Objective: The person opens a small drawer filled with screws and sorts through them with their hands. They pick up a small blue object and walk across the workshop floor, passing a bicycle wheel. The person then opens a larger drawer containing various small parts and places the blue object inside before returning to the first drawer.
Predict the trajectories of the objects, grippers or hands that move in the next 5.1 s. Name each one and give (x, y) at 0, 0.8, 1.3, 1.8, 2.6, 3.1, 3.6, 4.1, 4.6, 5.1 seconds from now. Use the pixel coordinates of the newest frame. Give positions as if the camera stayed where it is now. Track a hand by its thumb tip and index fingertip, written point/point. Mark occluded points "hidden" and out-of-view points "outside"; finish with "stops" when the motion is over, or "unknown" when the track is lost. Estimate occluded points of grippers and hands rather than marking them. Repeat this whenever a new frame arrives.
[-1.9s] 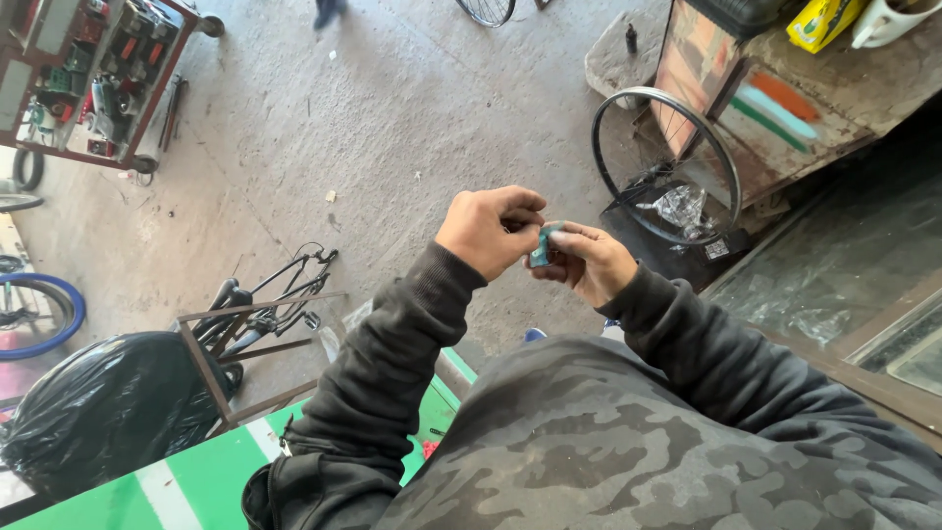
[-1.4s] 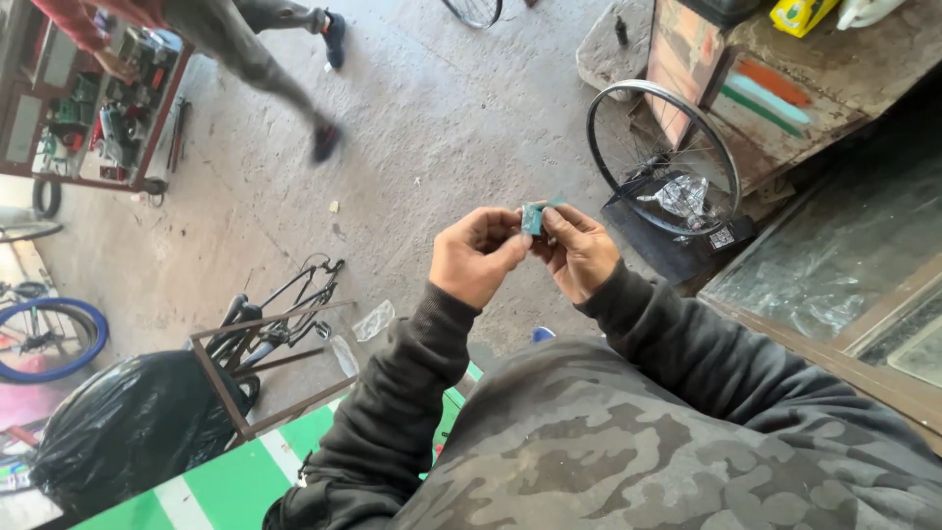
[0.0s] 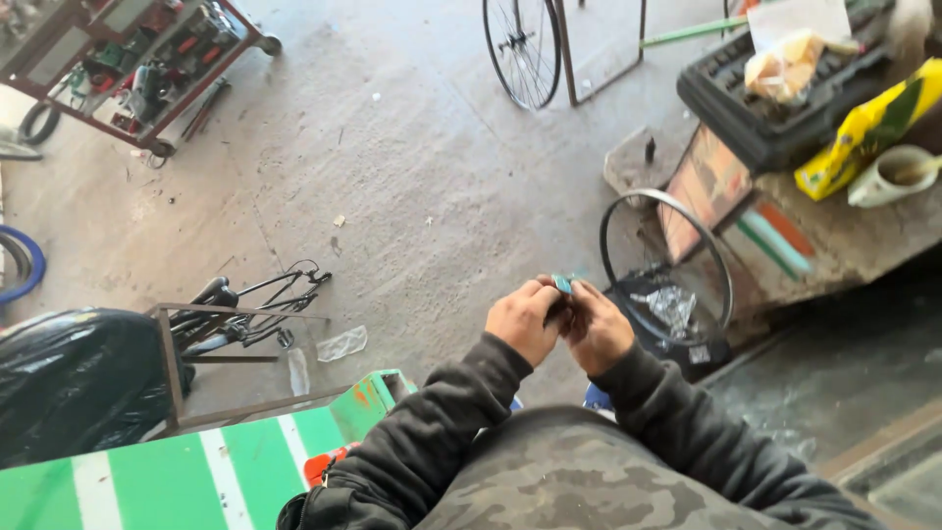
small blue plastic packet: (562, 286) (501, 293) (519, 341) (640, 443) outside (641, 514) (581, 476) (577, 482) outside outside
left hand: (566, 316)/(557, 304) (521, 334)/(511, 322) (503, 371)/(499, 360) (580, 443)/(588, 430) outside (626, 521)/(633, 498) (564, 474)/(567, 458) (556, 476)/(559, 466) outside/(611, 519) outside
right hand: (575, 282)/(572, 285) (504, 296)/(494, 298) (536, 329)/(536, 333) (647, 465)/(658, 475) outside (643, 528)/(672, 495) (585, 487)/(608, 461) (585, 494)/(607, 475) outside outside

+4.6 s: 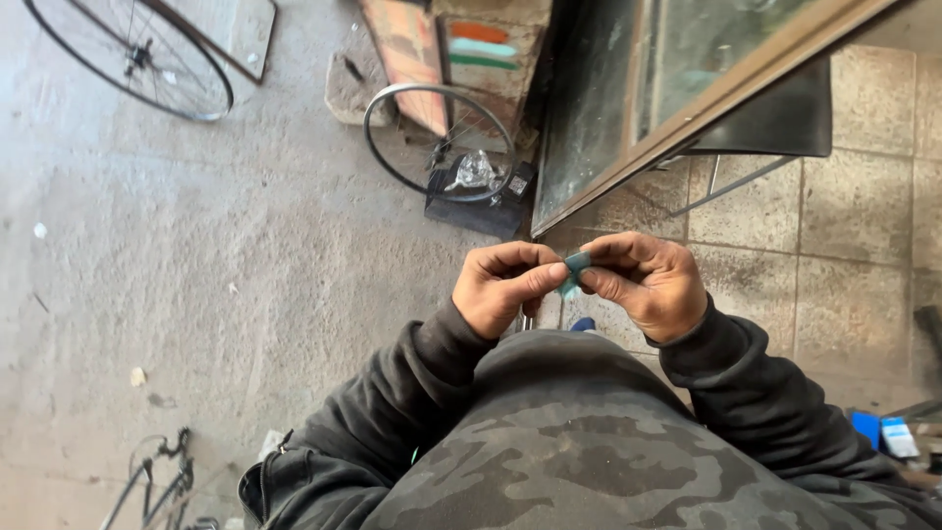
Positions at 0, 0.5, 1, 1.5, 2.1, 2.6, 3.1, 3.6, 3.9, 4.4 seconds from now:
small blue plastic packet: (574, 271) (789, 272) (939, 287) outside outside outside outside outside outside outside
left hand: (564, 272)/(558, 269) (794, 274)/(782, 268) outside/(927, 272) outside outside outside outside outside outside outside
right hand: (581, 278)/(586, 252) (779, 278)/(777, 264) (940, 291)/(933, 285) outside outside outside outside outside outside outside

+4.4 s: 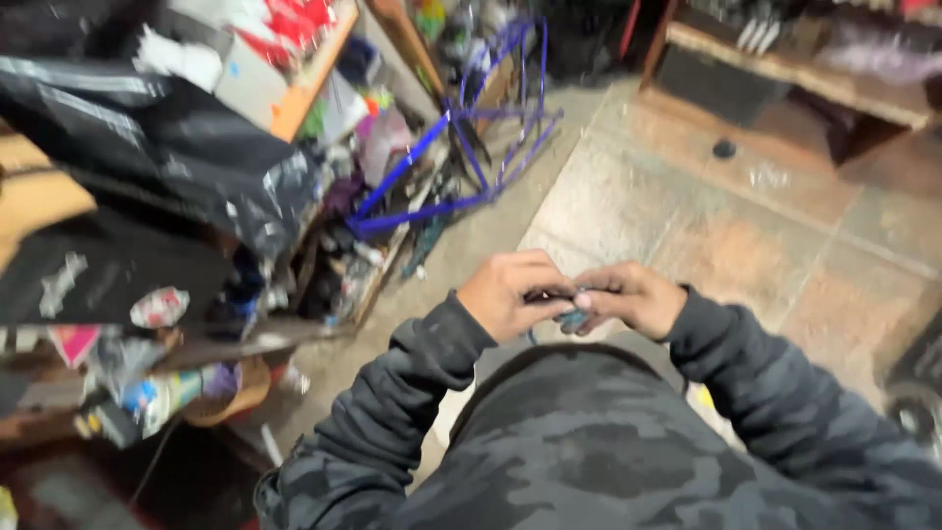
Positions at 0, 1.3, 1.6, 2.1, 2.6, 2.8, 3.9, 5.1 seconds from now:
small blue plastic packet: (571, 311) outside outside outside outside outside outside outside
left hand: (567, 303)/(570, 292) outside outside outside outside outside outside outside
right hand: (582, 300)/(570, 294) outside outside outside outside outside outside outside

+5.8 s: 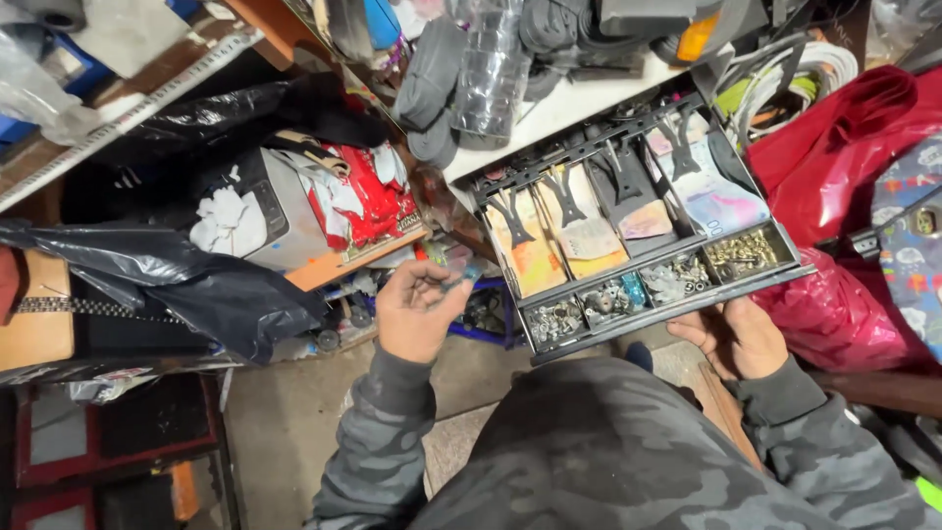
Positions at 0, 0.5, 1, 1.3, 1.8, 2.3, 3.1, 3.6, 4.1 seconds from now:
small blue plastic packet: (468, 274) (486, 217) (604, 143) hidden hidden hidden hidden hidden hidden
cash drawer with banknotes and small parts: (633, 228) (632, 232) (635, 245) (634, 260) (633, 267) (634, 265) (600, 213) hidden hidden
left hand: (461, 293)/(441, 277) (479, 235)/(465, 223) (592, 161)/(587, 146) (677, 113)/(682, 93) (676, 116)/(699, 71) (692, 130)/(685, 120) (423, 424)/(421, 414) (421, 509)/(421, 496) outside
right hand: (737, 301)/(697, 283) (757, 328)/(712, 308) (787, 328)/(777, 247) (780, 331)/(761, 261) (782, 334)/(763, 266) (786, 339)/(767, 271) (649, 289)/(650, 290) unknown

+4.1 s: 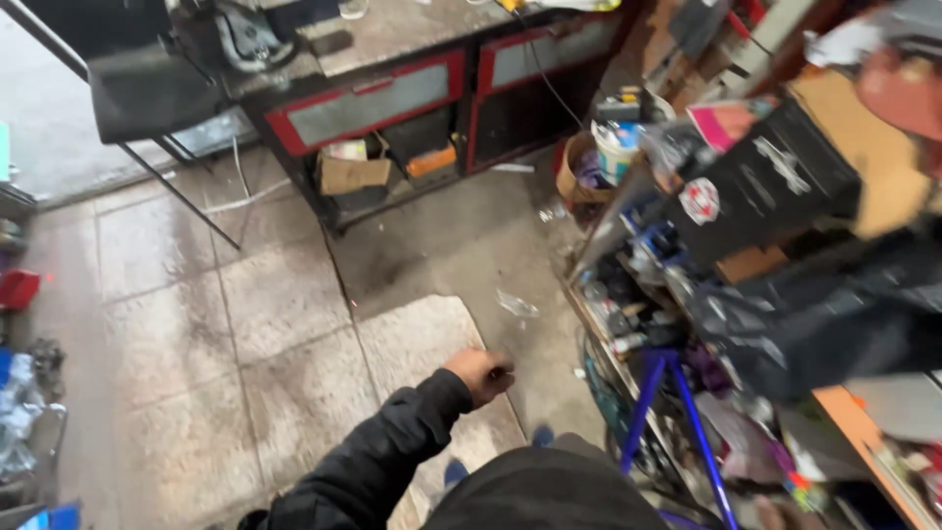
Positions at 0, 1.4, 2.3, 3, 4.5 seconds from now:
small drawer of screws: hidden outside outside outside (396, 9)
left hand: (508, 382)/(507, 372) (368, 51)/(363, 57) outside outside (395, 20)/(389, 25)
right hand: (727, 505)/(735, 502) outside outside outside (406, 16)/(394, 11)

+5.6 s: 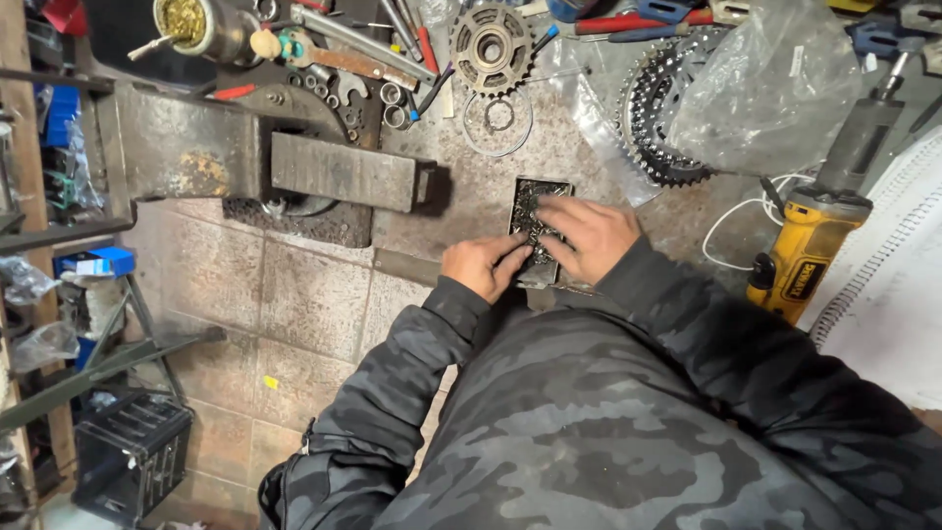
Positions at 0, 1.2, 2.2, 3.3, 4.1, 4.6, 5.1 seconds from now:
left hand: (523, 254)/(525, 237) (522, 258)/(513, 250) (530, 230)/(527, 207) (526, 242)/(525, 231) (529, 242)/(530, 231) (521, 251)/(519, 241) (518, 256)/(504, 251)
right hand: (543, 235)/(540, 217) (544, 227)/(538, 217) (564, 264)/(567, 264) (567, 258)/(561, 235) (553, 208)/(555, 203) (559, 208)/(560, 205) (616, 219)/(614, 211)

